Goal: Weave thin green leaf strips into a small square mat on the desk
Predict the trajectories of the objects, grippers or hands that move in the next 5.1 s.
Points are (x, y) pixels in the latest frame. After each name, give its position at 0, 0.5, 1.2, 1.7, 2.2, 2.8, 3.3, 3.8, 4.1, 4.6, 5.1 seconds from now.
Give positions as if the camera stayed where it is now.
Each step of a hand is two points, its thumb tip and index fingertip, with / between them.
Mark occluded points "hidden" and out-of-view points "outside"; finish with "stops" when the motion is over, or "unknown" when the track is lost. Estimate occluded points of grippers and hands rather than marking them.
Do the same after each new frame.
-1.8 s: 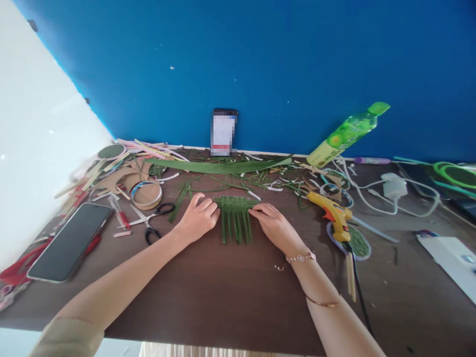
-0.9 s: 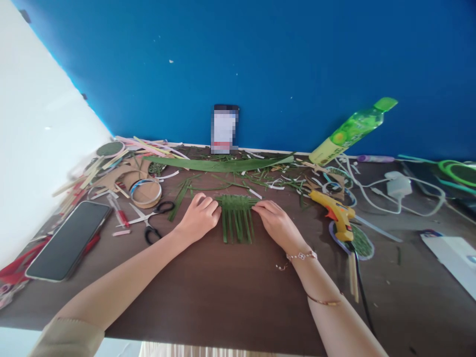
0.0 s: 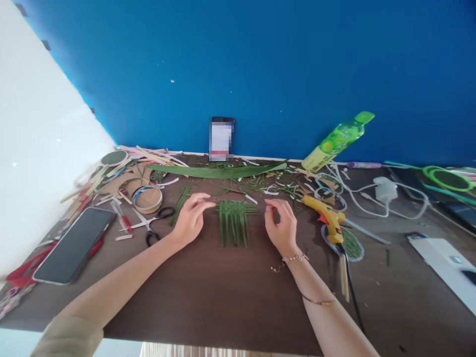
thin green leaf strip: (179, 205) (179, 205) (180, 200) (187, 202) (253, 213) (276, 207) (249, 212) stops
left hand: (201, 207)/(215, 205) (169, 186)/(170, 190) (178, 204)/(178, 210) (192, 192)/(187, 192) (258, 219)/(245, 213) (244, 233)/(246, 225) (245, 249)/(241, 234) (246, 252)/(240, 234) (245, 255)/(242, 235) (247, 254)/(246, 230) (247, 252)/(245, 230)
right hand: (270, 208)/(263, 203) (263, 207)/(261, 208) (262, 208)/(259, 210) (258, 210)/(256, 212) (254, 215)/(251, 215) (272, 205)/(271, 202) (263, 214)/(253, 214) stops

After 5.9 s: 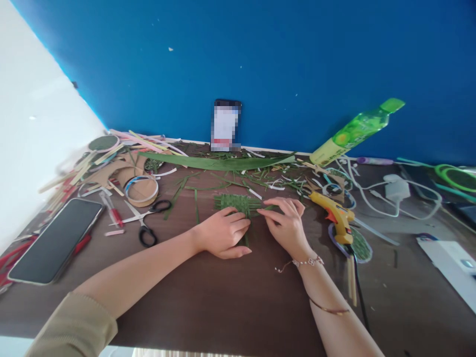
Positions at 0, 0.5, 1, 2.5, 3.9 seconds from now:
left hand: (251, 254)/(248, 228) (251, 249)/(242, 228) (251, 247)/(245, 225) (244, 246)/(239, 224) (241, 224)/(238, 224)

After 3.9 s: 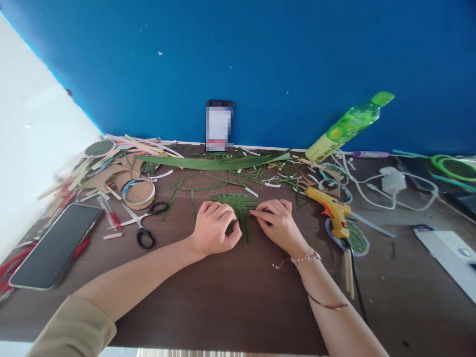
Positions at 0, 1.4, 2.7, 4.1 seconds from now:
left hand: (237, 222)/(234, 223) (235, 222)/(233, 215) (237, 243)/(233, 234) (236, 239)/(235, 233)

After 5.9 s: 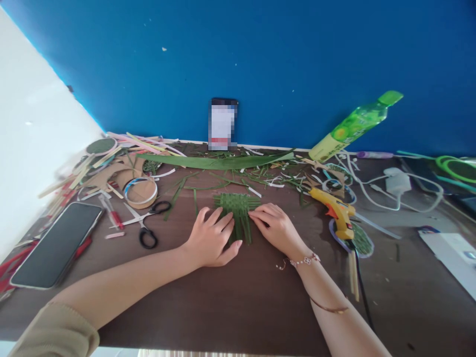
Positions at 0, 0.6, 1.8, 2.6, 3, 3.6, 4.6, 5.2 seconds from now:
left hand: (239, 241)/(236, 222) (239, 242)/(237, 224) (229, 244)/(232, 230) (233, 239)/(233, 232) (233, 242)/(233, 229) (231, 233)/(232, 230) (233, 230)/(232, 230) (232, 234)/(231, 228)

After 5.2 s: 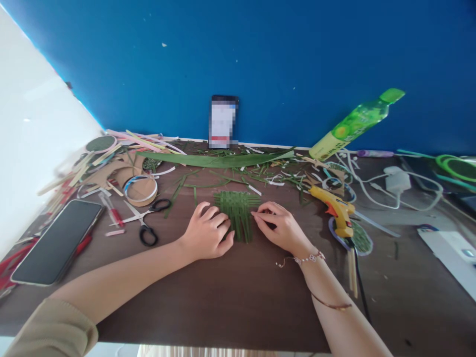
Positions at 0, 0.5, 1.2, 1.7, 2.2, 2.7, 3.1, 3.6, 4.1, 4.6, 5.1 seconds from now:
left hand: (232, 232)/(231, 226) (232, 233)/(233, 222) (235, 235)/(231, 222) (235, 235)/(231, 220) (234, 234)/(230, 220) (224, 237)/(224, 224) (225, 239)/(225, 225) (222, 224)/(220, 225) (222, 224)/(221, 226) (227, 227)/(221, 218) (229, 232)/(222, 223)

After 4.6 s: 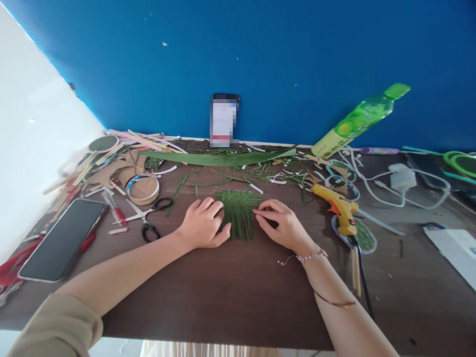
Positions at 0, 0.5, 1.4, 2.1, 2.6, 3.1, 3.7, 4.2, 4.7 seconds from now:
left hand: (229, 225)/(223, 216) (230, 230)/(223, 221) (231, 229)/(223, 221) (232, 232)/(226, 217) (233, 232)/(227, 215) (219, 217)/(218, 213) (221, 208)/(215, 208) (218, 204)/(216, 207) (216, 210)/(221, 210)
right hand: (258, 215)/(249, 214) (259, 214)/(250, 214) (259, 214)/(249, 212) (259, 214)/(250, 212) (257, 215)/(248, 212) (259, 214)/(251, 213) (260, 211)/(263, 211) (262, 211)/(254, 212) (264, 211)/(255, 212)

